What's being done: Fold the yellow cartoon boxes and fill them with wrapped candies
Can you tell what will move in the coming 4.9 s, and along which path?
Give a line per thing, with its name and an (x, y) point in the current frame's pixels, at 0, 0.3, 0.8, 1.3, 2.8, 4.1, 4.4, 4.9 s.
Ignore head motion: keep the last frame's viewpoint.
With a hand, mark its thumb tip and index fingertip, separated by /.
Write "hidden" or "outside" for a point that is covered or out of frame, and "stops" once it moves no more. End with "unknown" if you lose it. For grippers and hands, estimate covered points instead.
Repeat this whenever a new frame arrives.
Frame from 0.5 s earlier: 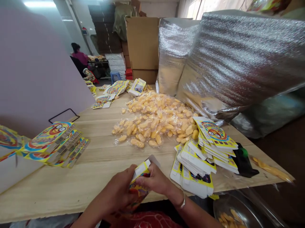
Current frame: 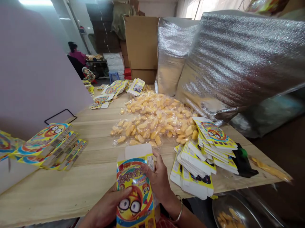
yellow cartoon box: (135, 191) (131, 198) (133, 206) (135, 208) (143, 171) (116, 173) (112, 173) (113, 180)
left hand: (136, 185)/(144, 182) (130, 173)/(126, 161) (126, 172)/(130, 163) unknown
right hand: (143, 164)/(148, 150) (142, 174)/(142, 166) (145, 178)/(145, 165) (144, 173)/(146, 174) (257, 173)/(253, 176) (126, 193)/(123, 184) (138, 149)/(136, 149) (133, 171)/(133, 174)

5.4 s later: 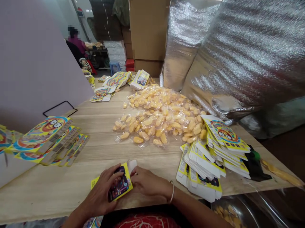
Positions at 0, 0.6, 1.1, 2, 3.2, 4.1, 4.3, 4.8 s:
yellow cartoon box: (113, 182) (115, 183) (114, 183) (114, 183) (125, 174) (119, 178) stops
wrapped yellow candy: (138, 139) (135, 172) hidden hidden hidden hidden hidden hidden
wrapped yellow candy: (144, 136) (144, 136) (143, 135) (141, 159) hidden hidden hidden hidden
left hand: (114, 196)/(124, 175) (117, 197)/(127, 172) (115, 196)/(128, 172) (116, 196)/(128, 173) (130, 183)/(138, 166) (119, 190)/(131, 168) stops

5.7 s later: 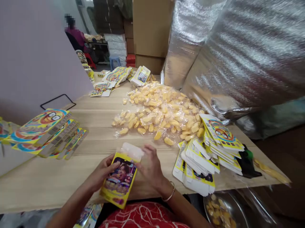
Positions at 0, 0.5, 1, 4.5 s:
yellow cartoon box: (120, 177) (128, 179) (137, 181) (149, 149)

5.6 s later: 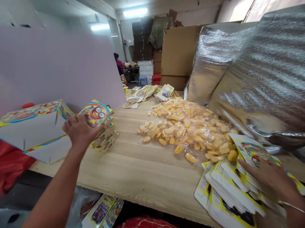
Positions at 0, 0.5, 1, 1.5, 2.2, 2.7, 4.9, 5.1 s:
yellow cartoon box: (94, 115) (99, 122) stops
yellow cartoon box: (257, 158) (225, 159) (172, 194) (154, 197) (160, 187) (158, 182) (197, 201) (195, 198)
left hand: (106, 124)/(88, 118) (146, 161)/(143, 152) (164, 180)/(169, 177) (154, 179)/(155, 180) (161, 174)/(160, 168) (159, 172)/(158, 167) unknown
right hand: (241, 161)/(255, 160) (244, 173)/(236, 175) (179, 186)/(173, 164) (163, 184)/(164, 186) (162, 161)/(162, 153) (165, 168)/(169, 158) (201, 197)/(198, 188) (262, 206)/(252, 197)

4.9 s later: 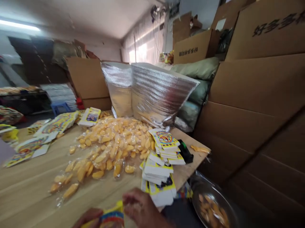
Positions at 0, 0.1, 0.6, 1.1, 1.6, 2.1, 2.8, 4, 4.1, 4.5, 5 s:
yellow cartoon box: (110, 218) (109, 218) (105, 215) (102, 212) (98, 211) (97, 216) (97, 211) (96, 200) (96, 200) (94, 197) (93, 194)
right hand: (129, 204)/(126, 197) (161, 170)/(159, 168) (189, 152)/(191, 156) (192, 158)/(192, 162) (144, 183)/(145, 187) (104, 220)/(102, 225) (99, 211)/(100, 212) (101, 203)/(101, 209) (100, 204)/(100, 209) (108, 195)/(109, 191) (92, 200)/(94, 204)

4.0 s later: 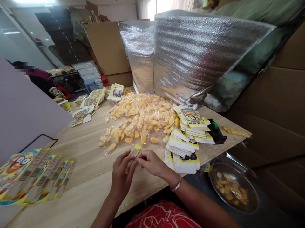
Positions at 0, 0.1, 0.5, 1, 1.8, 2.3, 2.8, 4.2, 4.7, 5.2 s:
yellow cartoon box: (132, 158) (132, 158) (130, 156) (129, 153) (123, 155) (115, 173) (111, 175) hidden hidden (95, 186)
wrapped yellow candy: (143, 139) (143, 139) (143, 139) (143, 139) (143, 139) (142, 150) (141, 151) hidden hidden hidden
left hand: (134, 162)/(135, 158) (133, 161)/(135, 160) (128, 158)/(130, 157) (127, 156)/(127, 156) (117, 148)/(114, 145) (126, 175)/(120, 158) (130, 175)/(129, 156) unknown
right hand: (136, 161)/(137, 164) (135, 161)/(136, 164) (141, 156)/(141, 154) (129, 157)/(131, 160) (128, 151)/(132, 151) (142, 151)/(140, 149) (136, 162)/(131, 158) (121, 160)/(119, 159) (113, 153)/(111, 149) (133, 156)/(129, 156)

